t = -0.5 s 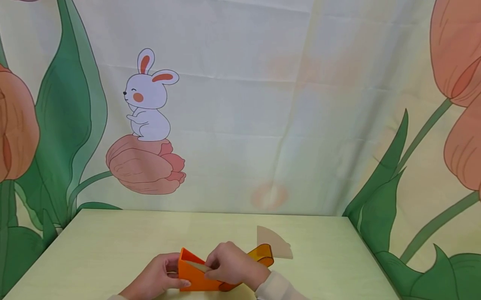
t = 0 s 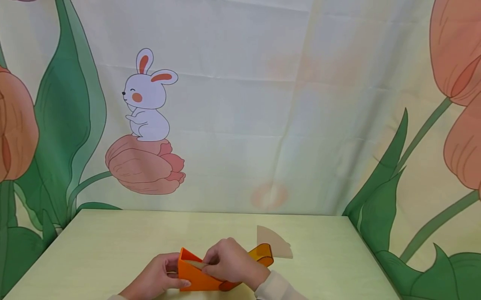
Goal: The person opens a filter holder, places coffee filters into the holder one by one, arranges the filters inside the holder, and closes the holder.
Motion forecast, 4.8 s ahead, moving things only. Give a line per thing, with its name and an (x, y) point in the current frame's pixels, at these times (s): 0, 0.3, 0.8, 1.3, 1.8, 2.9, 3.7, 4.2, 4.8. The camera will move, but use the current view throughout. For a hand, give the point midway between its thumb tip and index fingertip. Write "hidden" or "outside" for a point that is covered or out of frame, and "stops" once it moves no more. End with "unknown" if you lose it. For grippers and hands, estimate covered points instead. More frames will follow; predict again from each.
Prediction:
right hand: (202, 258) (203, 258) (208, 247) (226, 226) (251, 217) (263, 231) (263, 228) (263, 227) (266, 224)

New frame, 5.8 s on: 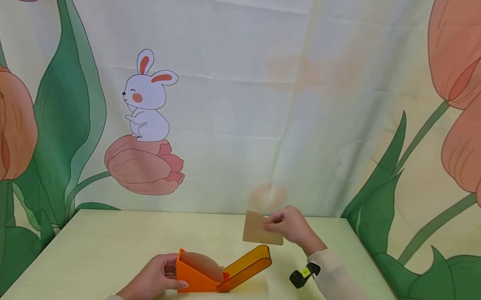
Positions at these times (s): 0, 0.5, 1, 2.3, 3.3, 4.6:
brown paper coffee filter: (261, 229) (245, 227) (229, 231) (215, 248) (204, 257) (202, 262)
right hand: (254, 219) (241, 218) (229, 221) (214, 236) (204, 246) (202, 250)

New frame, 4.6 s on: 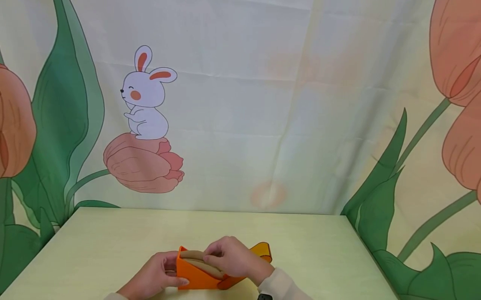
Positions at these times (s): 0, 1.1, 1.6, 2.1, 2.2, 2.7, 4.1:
right hand: (202, 248) (198, 260) (205, 254) (231, 242) (237, 242) (250, 243) (227, 233)

